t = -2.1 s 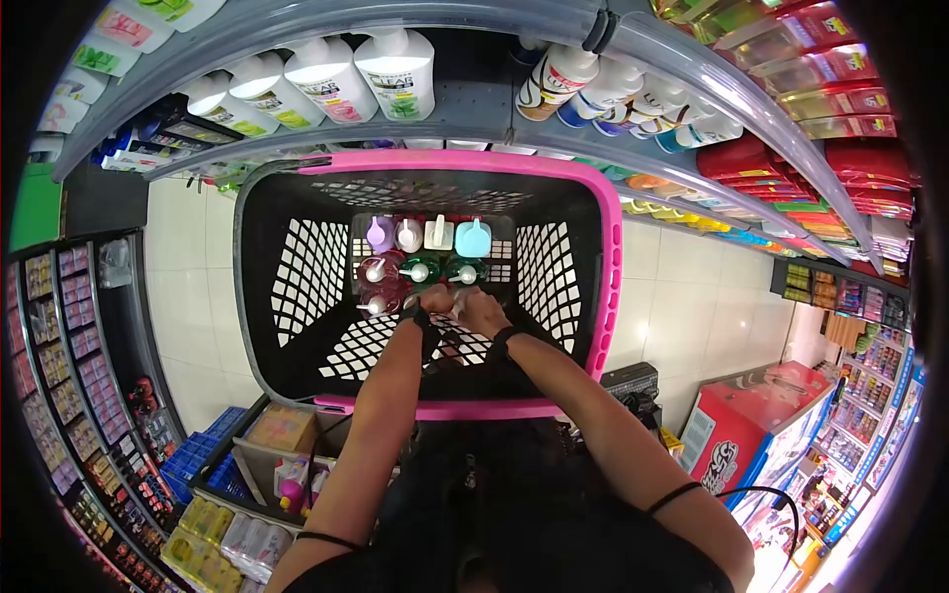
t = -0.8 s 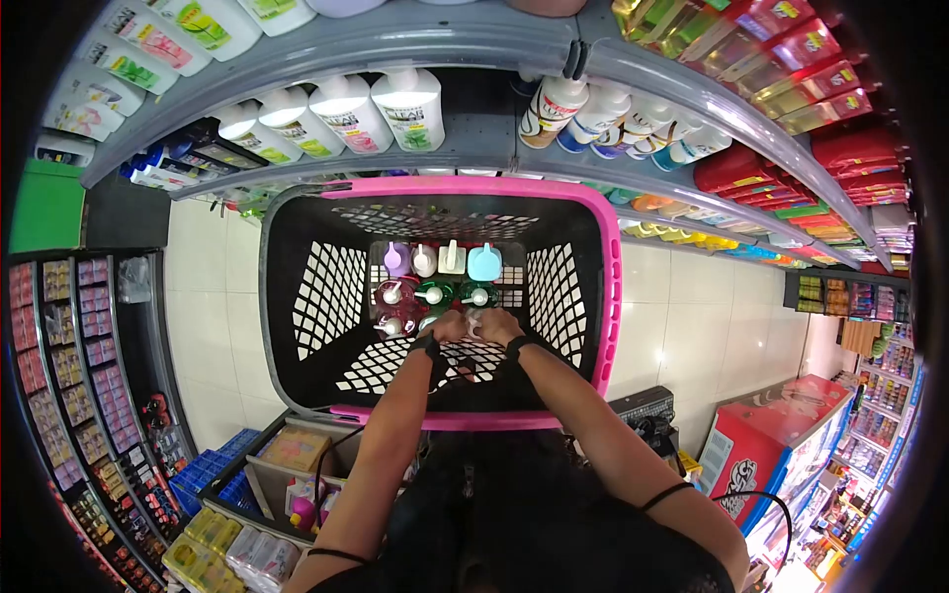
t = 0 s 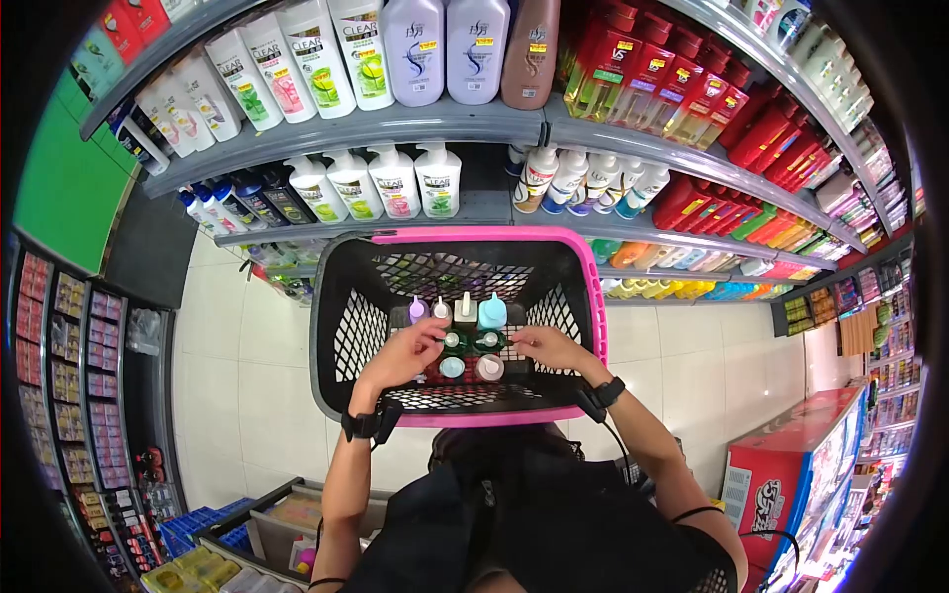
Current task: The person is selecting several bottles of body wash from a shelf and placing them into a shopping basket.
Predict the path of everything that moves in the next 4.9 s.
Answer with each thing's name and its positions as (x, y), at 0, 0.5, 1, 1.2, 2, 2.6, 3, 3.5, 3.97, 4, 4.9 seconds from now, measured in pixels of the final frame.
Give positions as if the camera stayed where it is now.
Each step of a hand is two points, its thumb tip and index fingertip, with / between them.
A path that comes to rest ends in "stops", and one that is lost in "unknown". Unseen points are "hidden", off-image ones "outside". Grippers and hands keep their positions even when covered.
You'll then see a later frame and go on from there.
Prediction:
left hand: (439, 350)/(446, 325) (423, 397)/(427, 373) (481, 414)/(487, 395) (551, 442)/(557, 422) (711, 446)/(713, 434) (777, 384)/(774, 380) (787, 373)/(782, 372) (819, 353)/(815, 350) (831, 347)/(827, 346) (832, 345)/(829, 345) (855, 319)/(853, 317)
right hand: (515, 349)/(515, 343) (550, 375)/(548, 366) (627, 407)/(624, 397) (664, 437)/(662, 429) (722, 483)/(718, 478) (784, 423)/(781, 423) (793, 406)/(787, 408) (826, 379)/(822, 378) (834, 371)/(830, 372) (837, 369)/(832, 370) (857, 342)/(855, 342)

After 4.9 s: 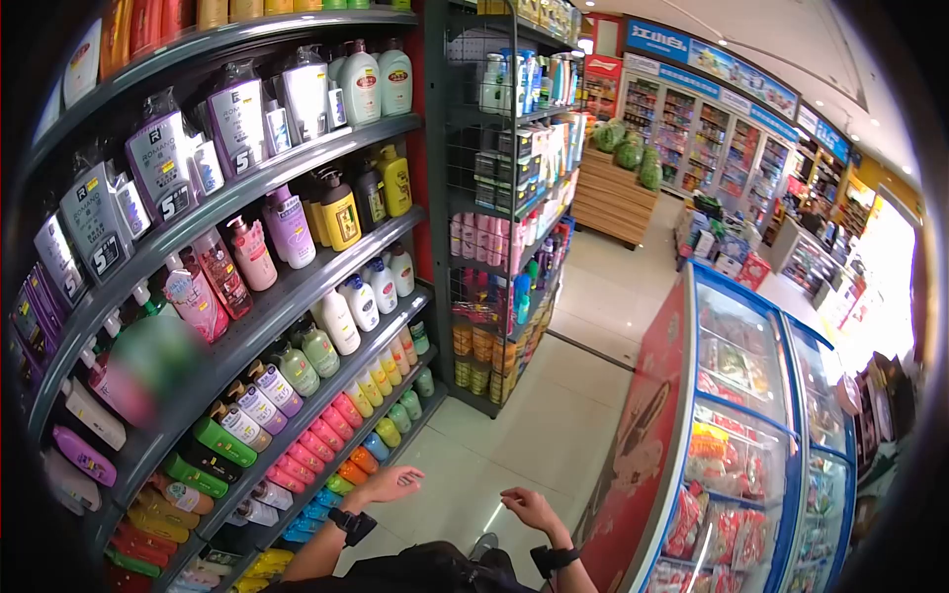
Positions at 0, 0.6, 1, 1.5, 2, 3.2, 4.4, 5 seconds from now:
yellow and brown pump bottle: (338, 213) (338, 213) (338, 213) (338, 213) (337, 216) (370, 235) (410, 382) (394, 529)
left hand: (419, 488)/(422, 476) (397, 350)/(395, 343) (362, 265)/(359, 259) (347, 213)/(336, 201) (357, 205)/(337, 201) (383, 211)/(366, 195) (432, 349)/(416, 356) (426, 539)/(406, 542)
right hand: (504, 498)/(503, 493) (466, 345)/(464, 343) (410, 270)/(406, 268) (364, 192)/(360, 171) (353, 187)/(351, 164) (393, 197)/(384, 178) (392, 333)/(378, 332) (391, 552)/(364, 548)

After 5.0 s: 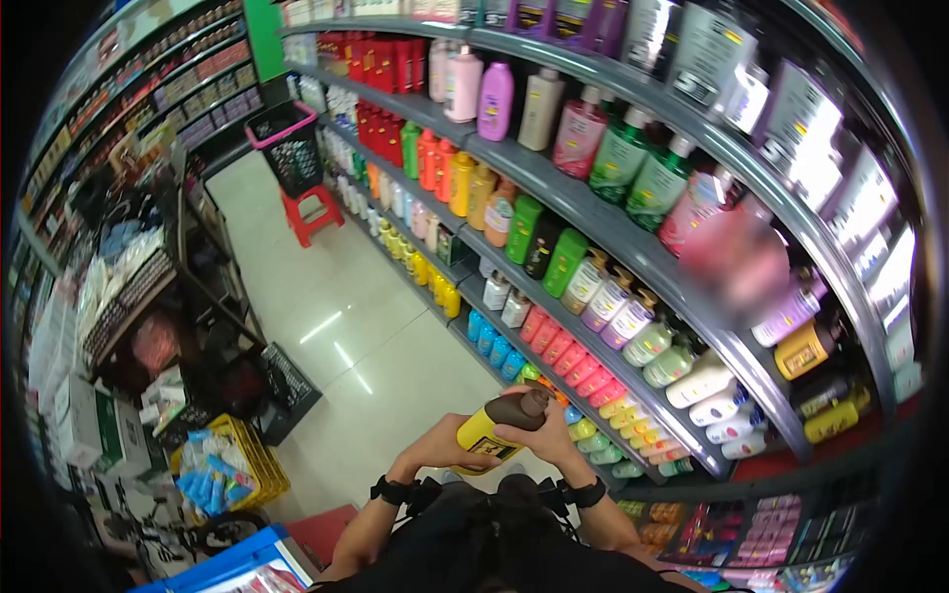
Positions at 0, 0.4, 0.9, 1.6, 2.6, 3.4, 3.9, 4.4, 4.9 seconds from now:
yellow and brown pump bottle: (500, 424) (416, 349) (358, 237) (274, 158) (235, 121) (227, 102) (243, 87) (257, 83) (270, 91)
left hand: (497, 464)/(492, 440) (417, 378)/(411, 365) (361, 252)/(356, 251) (269, 165)/(272, 168) (234, 122)/(234, 126) (222, 105)/(226, 106) (236, 91)/(242, 92) (250, 85)/(257, 87) (268, 91)/(275, 93)
right hand: (493, 430)/(501, 402) (400, 342)/(401, 316) (351, 220)/(348, 208) (263, 145)/(269, 138) (231, 111)/(233, 110) (224, 95)/(228, 94) (242, 78)/(247, 78) (253, 75)/(261, 77) (266, 83)/(270, 87)

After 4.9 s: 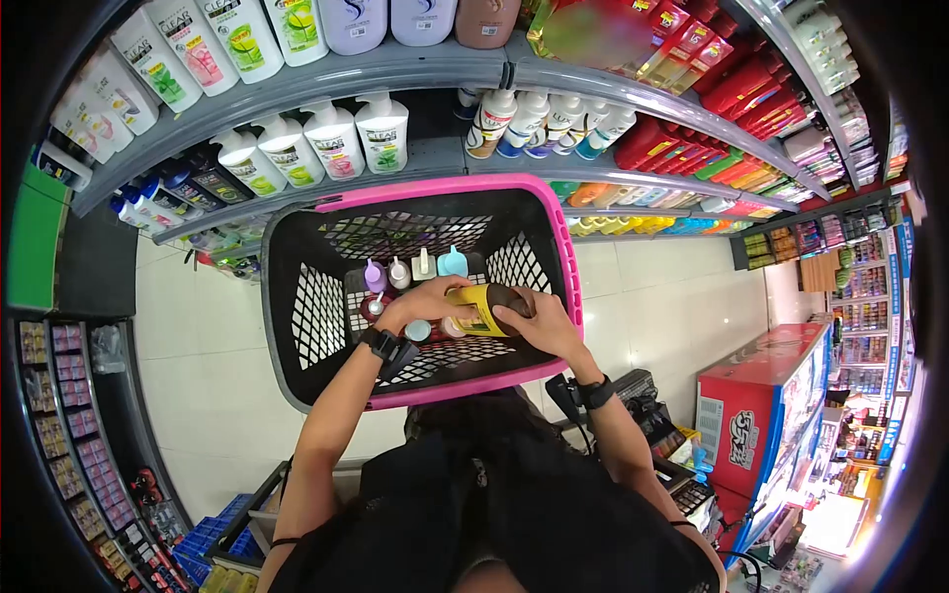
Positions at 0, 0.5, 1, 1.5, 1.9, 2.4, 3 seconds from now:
yellow and brown pump bottle: (488, 308) (486, 286) (494, 271) (483, 265) (480, 257) (481, 255) (495, 264)
left hand: (474, 316)/(475, 290) (487, 291)/(488, 293) (495, 270)/(497, 274) (481, 265)/(482, 268) (479, 275)/(479, 266) (480, 269)/(483, 265) (435, 291)/(443, 278)
right hand: (497, 313)/(507, 302) (483, 279)/(497, 274) (494, 268)/(501, 269) (477, 259)/(487, 263) (472, 251)/(485, 252) (470, 256)/(484, 253) (483, 253)/(487, 250)

